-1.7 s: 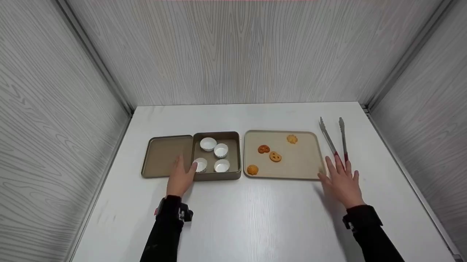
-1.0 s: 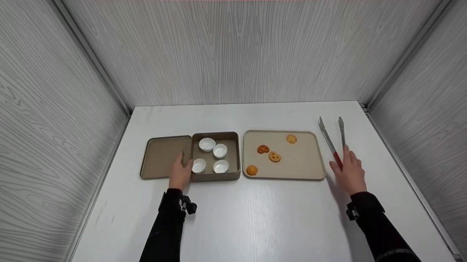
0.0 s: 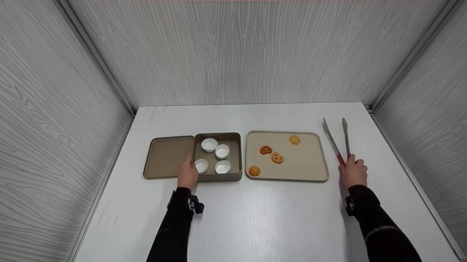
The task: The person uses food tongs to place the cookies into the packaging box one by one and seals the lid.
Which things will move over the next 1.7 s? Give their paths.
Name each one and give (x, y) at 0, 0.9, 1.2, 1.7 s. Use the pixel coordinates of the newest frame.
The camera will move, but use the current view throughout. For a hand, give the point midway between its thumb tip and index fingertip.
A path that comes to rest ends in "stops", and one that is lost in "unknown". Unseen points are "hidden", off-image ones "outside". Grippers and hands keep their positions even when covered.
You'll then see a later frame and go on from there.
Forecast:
metal tongs with red handles: (341, 146) (339, 146) (336, 144) (322, 147)
left hand: (190, 154) (188, 155) (187, 155) (186, 164)
right hand: (343, 156) (341, 160) (340, 159) (333, 163)

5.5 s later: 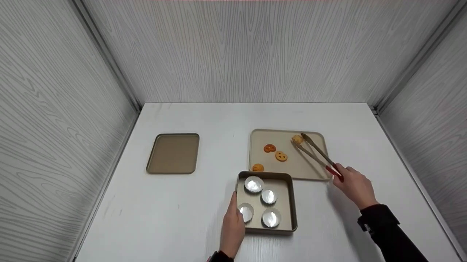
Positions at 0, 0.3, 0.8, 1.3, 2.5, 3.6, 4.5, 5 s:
metal tongs with red handles: (319, 156) (317, 156) (318, 157) (316, 162) (310, 200) (314, 201) stops
pale flower-shaped cookie: (297, 139) (297, 139) (297, 139) (289, 141) (268, 191) stops
right hand: (333, 169) (329, 168) (330, 168) (330, 175) (329, 203) (334, 204) stops

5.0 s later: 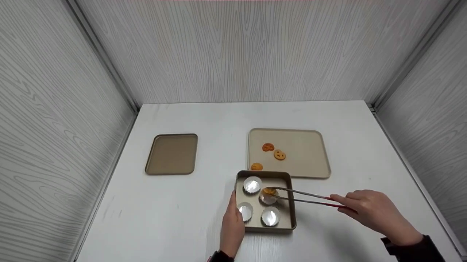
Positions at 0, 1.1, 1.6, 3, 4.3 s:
metal tongs with red handles: (312, 198) (316, 199) (314, 196) (311, 172) (312, 171)
right hand: (331, 200) (334, 200) (332, 198) (326, 180) (327, 182)

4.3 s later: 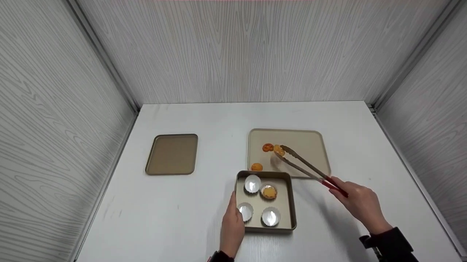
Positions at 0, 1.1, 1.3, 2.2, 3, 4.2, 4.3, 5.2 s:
metal tongs with red handles: (312, 171) (294, 195) (293, 195) (297, 189) (304, 169) (296, 163) stops
round chocolate chip cookie: (279, 151) (252, 181) (252, 182) (251, 186) stops
right hand: (327, 183) (310, 199) (310, 199) (313, 194) (319, 181) (308, 172) stops

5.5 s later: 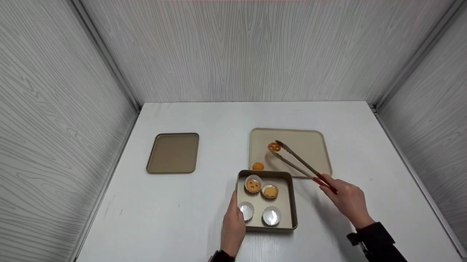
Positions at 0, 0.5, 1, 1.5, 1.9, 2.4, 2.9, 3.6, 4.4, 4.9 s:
metal tongs with red handles: (304, 167) (308, 178) (306, 186) (308, 190) (308, 197) (313, 204) (318, 211) (318, 215) (318, 216) (318, 209)
brown pretzel-shaped cookie: (274, 147) (271, 156) (265, 166) (263, 173) (263, 183) (265, 192) (271, 201) (271, 209) (270, 212) (271, 201)
right hand: (318, 179) (324, 189) (324, 195) (325, 199) (328, 204) (331, 210) (338, 215) (336, 215) (336, 217) (335, 211)

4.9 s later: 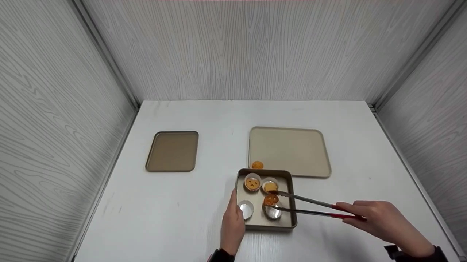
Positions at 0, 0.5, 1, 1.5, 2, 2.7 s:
metal tongs with red handles: (317, 208) (319, 212) (322, 212) (319, 191) (312, 169) (298, 165)
brown pretzel-shaped cookie: (271, 200) (272, 204) (272, 209) stops
right hand: (335, 210) (338, 214) (341, 213) (342, 198) (331, 173) (314, 167)

